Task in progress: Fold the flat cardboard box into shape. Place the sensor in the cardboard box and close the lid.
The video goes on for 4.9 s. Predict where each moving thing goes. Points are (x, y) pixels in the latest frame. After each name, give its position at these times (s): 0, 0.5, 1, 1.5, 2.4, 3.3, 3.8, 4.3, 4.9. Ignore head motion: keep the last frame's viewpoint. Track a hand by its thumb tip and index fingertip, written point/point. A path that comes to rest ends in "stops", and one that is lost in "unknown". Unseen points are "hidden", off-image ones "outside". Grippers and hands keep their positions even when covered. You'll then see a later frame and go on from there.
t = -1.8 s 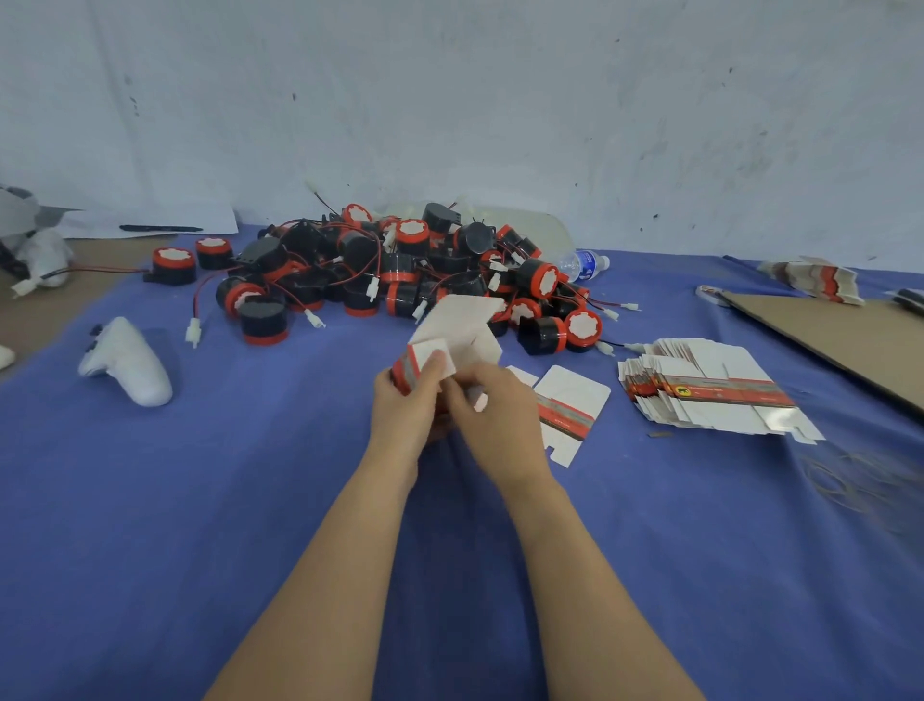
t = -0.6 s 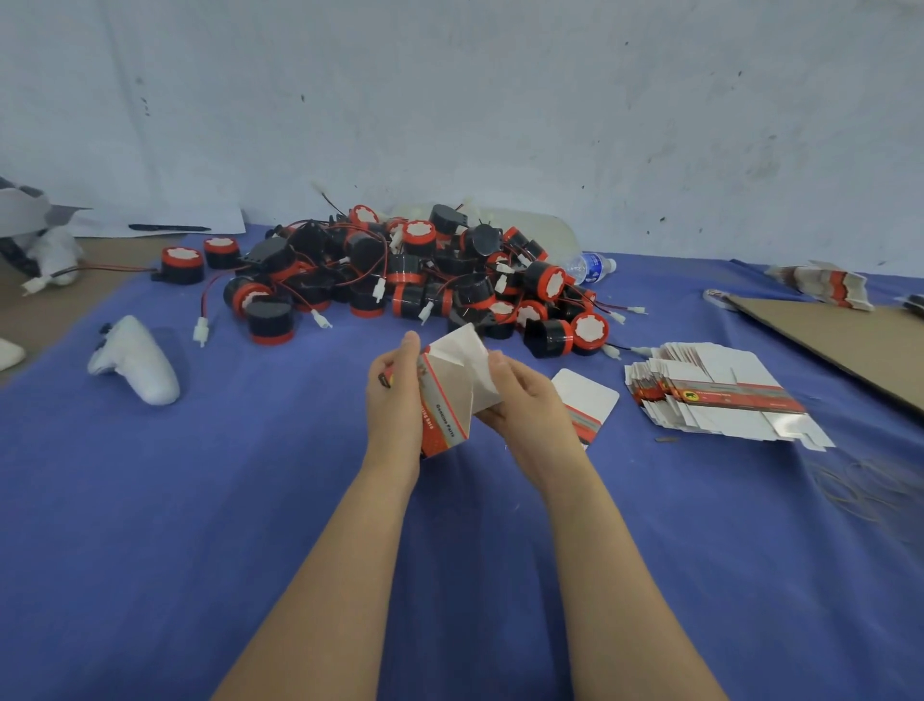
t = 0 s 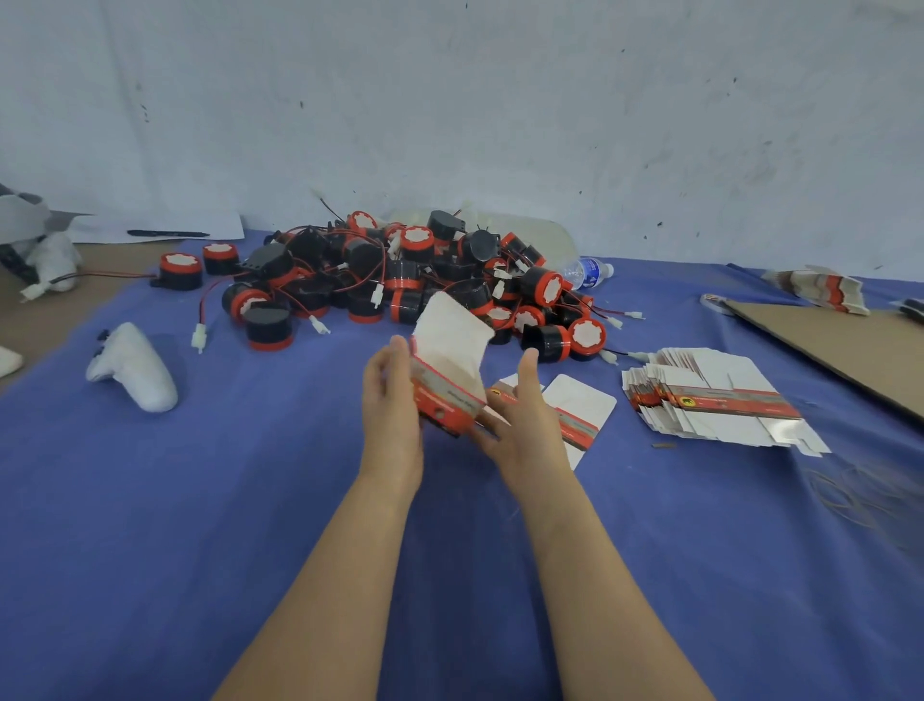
red and white cardboard box: (448, 383) (462, 413) (405, 342) (366, 333) (412, 399) (406, 390) (435, 399) (456, 383) (417, 368)
round black and red wired sensor: hidden hidden (464, 315) (451, 339) (406, 388) (403, 392) (416, 394) (438, 391) (410, 374)
left hand: (404, 338)/(423, 340) (387, 375)/(370, 351) (369, 342)/(358, 323) (327, 330)/(325, 314) (363, 367)/(392, 386) (401, 388)/(393, 380) (419, 383)/(394, 344) (436, 377)/(416, 343) (401, 352)/(398, 346)
right hand: (515, 346)/(487, 374) (530, 390)/(526, 379) (452, 330)/(443, 350) (423, 349)/(473, 331) (425, 347)/(408, 343) (412, 393)/(414, 396) (534, 366)/(531, 413) (533, 355)/(530, 371) (450, 356)/(444, 344)

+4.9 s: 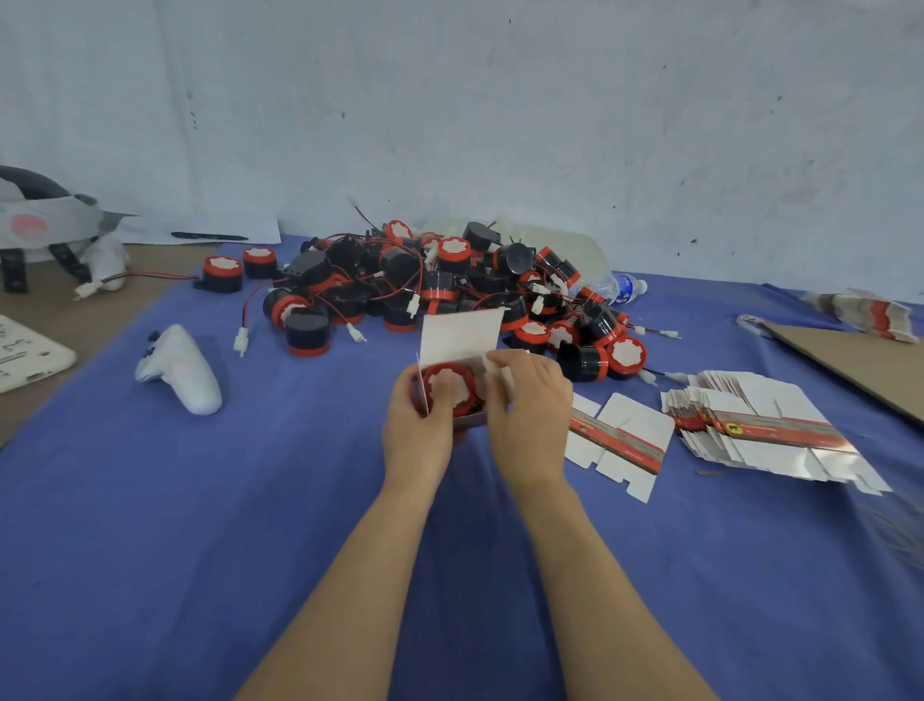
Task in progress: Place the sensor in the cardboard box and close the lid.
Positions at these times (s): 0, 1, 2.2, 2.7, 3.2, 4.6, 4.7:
left hand: (445, 366)/(441, 360) (445, 366)/(432, 362) (454, 380)/(439, 356) (445, 378)/(423, 357) (464, 385)/(447, 367) (458, 391)/(430, 340) (470, 396)/(445, 340)
right hand: (494, 372)/(488, 360) (486, 370)/(473, 374) (519, 371)/(503, 365) (511, 380)/(527, 341) (506, 370)/(486, 367) (494, 421)/(457, 416) (501, 423)/(468, 414)

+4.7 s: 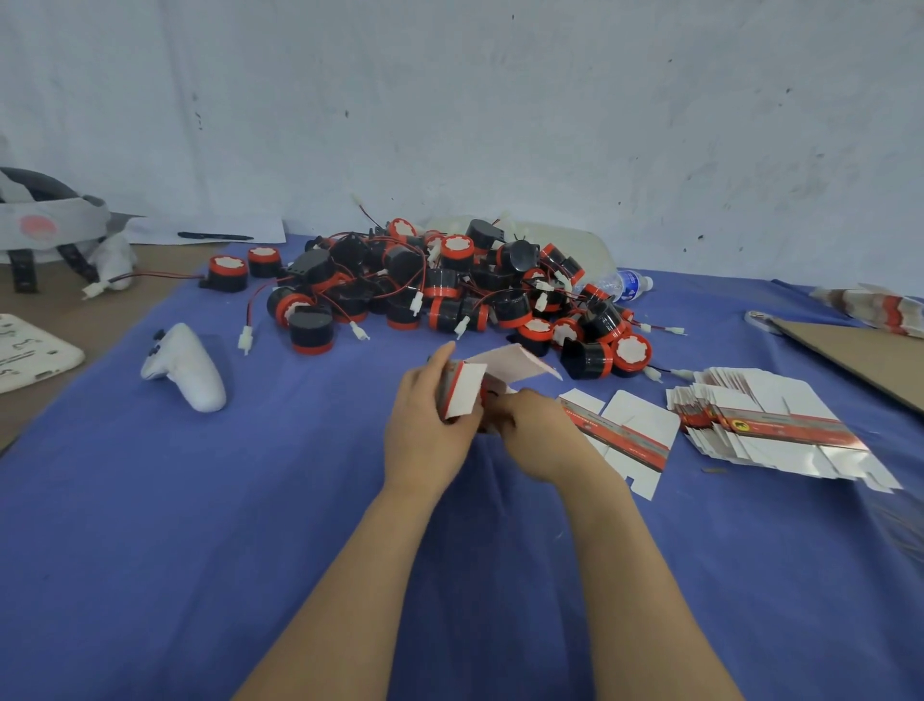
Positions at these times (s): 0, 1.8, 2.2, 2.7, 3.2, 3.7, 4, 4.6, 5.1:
red and white cardboard box: (476, 384) (516, 383) (483, 375) (487, 376) (483, 385) (452, 403) (475, 394) (482, 399) (477, 403)
left hand: (472, 393)/(447, 337) (495, 408)/(482, 336) (481, 385)/(449, 338) (484, 378)/(471, 349) (461, 352)/(468, 341) (411, 368)/(418, 350) (463, 369)/(451, 337) (469, 364)/(469, 362) (462, 382)/(463, 370)
right hand: (504, 420)/(471, 411) (536, 377)/(526, 377) (506, 376)/(506, 370) (517, 371)/(522, 374) (503, 371)/(527, 332) (460, 393)/(467, 377) (475, 385)/(474, 362) (494, 362)/(489, 365) (488, 367)/(483, 372)

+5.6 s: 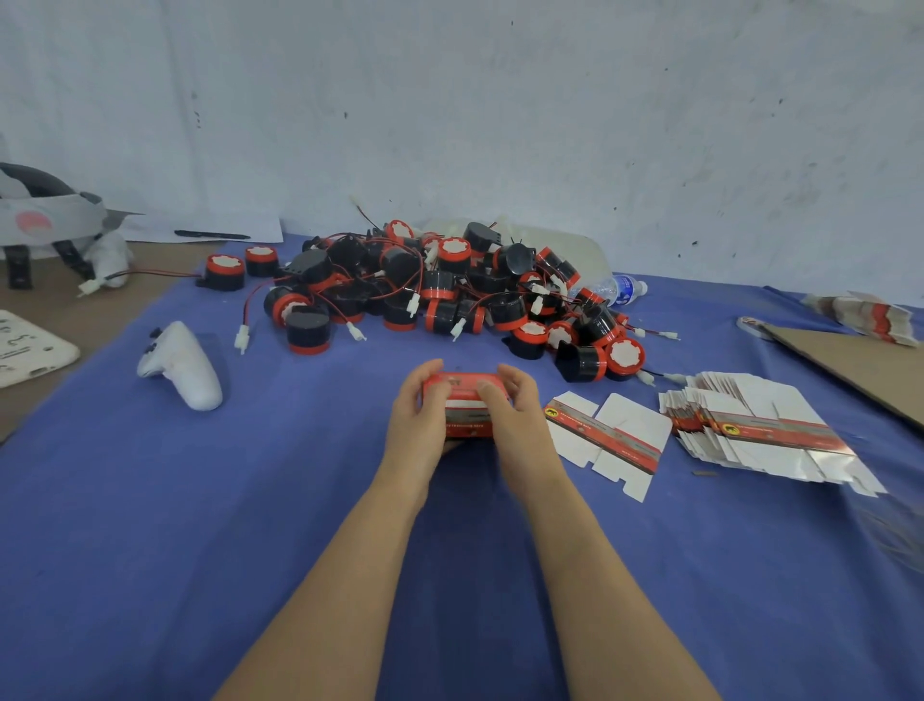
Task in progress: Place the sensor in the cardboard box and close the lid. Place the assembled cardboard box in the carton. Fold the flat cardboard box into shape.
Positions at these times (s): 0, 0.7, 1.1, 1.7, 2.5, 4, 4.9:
red and white cardboard box: (466, 405) (543, 377) hidden hidden hidden hidden hidden
red and white cardboard box: (606, 439) (606, 439) (606, 439) (606, 439) (511, 331) (458, 390) (485, 392)
left hand: (448, 378)/(449, 356) (530, 346)/(512, 301) outside (898, 410)/(867, 395) (498, 373)/(506, 368) (437, 398)/(439, 375) (462, 376)/(480, 367)
right hand: (482, 381)/(487, 365) (574, 361)/(563, 345) unknown

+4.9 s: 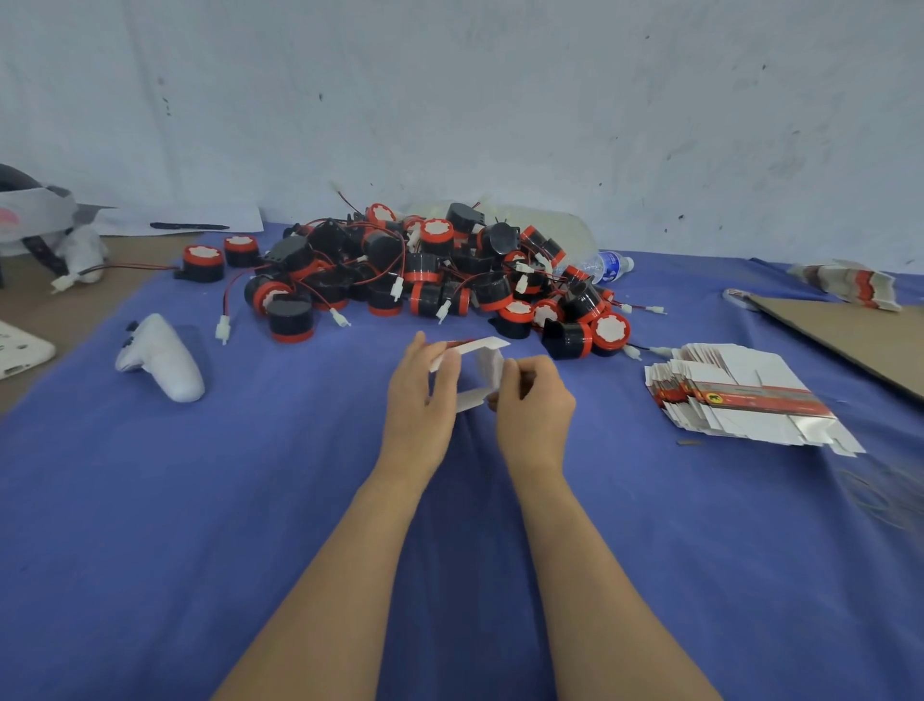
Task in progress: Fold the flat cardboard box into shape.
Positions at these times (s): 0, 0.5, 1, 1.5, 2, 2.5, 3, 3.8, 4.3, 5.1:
red and white cardboard box: (469, 371) (452, 367) (472, 357) (486, 364) (461, 369) (444, 364) (469, 380) (477, 375) (457, 372) (483, 328)
left hand: (444, 356)/(463, 346) (416, 376)/(409, 331) (437, 348)/(437, 324) (454, 356)/(464, 321) (433, 342)/(436, 348) (407, 365)/(420, 325) (454, 378)/(485, 346) (459, 375)/(495, 352) (435, 367)/(420, 321) (407, 343)/(420, 342)
right hand: (511, 362)/(504, 377) (491, 355)/(487, 363) (509, 350)/(491, 359) (537, 339)/(484, 365) (485, 352)/(469, 364) (485, 353)/(462, 347) (476, 376)/(458, 379) (485, 388)/(478, 377) (469, 373)/(473, 343) (436, 371)/(484, 320)

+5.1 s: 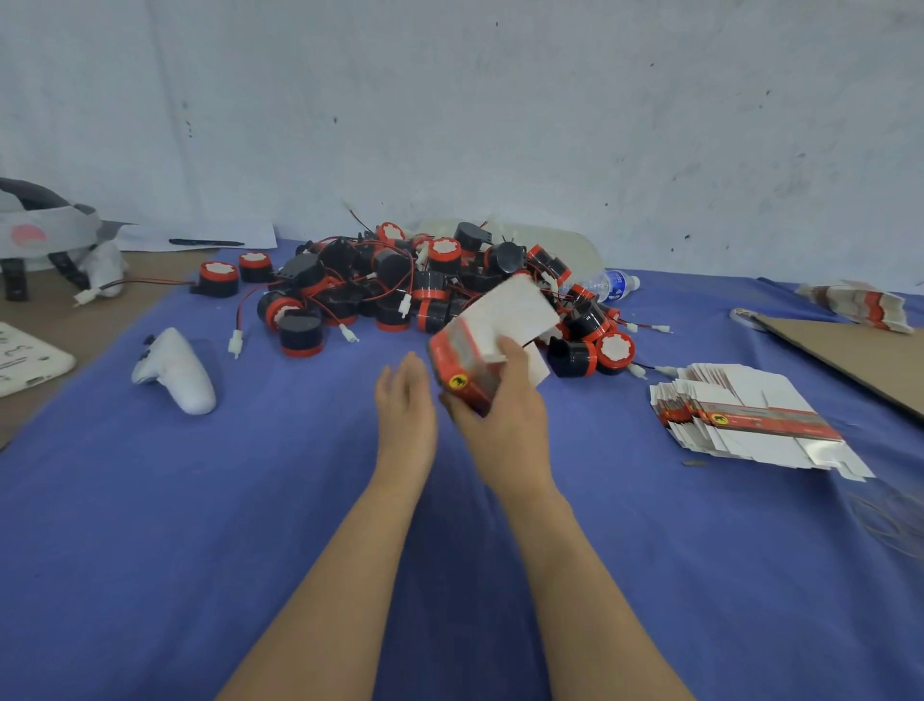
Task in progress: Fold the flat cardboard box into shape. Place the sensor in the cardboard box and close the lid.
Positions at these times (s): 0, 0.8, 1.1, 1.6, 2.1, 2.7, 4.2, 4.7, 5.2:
red and white cardboard box: (488, 347) (442, 415) (469, 386) (232, 235) (153, 221) (173, 240) (220, 202) (339, 287) (366, 319)
round black and red wired sensor: (218, 279) (218, 279) (218, 279) hidden hidden (232, 296) (353, 360) (477, 425) (477, 425)
round black and red wired sensor: (256, 266) (256, 266) (256, 266) hidden hidden (251, 267) (335, 331) (449, 390) (449, 390)
round black and red wired sensor: (300, 334) (300, 334) (300, 334) (300, 334) (300, 334) (300, 334) (300, 334) (492, 303) (509, 473)
left hand: (414, 360)/(426, 359) (381, 404)/(377, 374) (471, 364)/(439, 338) (237, 231)/(139, 214) (124, 205)/(150, 225) (160, 220)/(195, 235) (213, 188)/(218, 222) (335, 282)/(345, 288) (321, 319)/(367, 318)
right hand: (441, 388)/(489, 339) (491, 410)/(471, 413) (507, 397)/(478, 392) (310, 228)/(295, 250) (198, 245)/(231, 238) (233, 283)/(239, 292) (269, 320)/(274, 298) (462, 290)/(503, 291) (450, 434)/(491, 465)

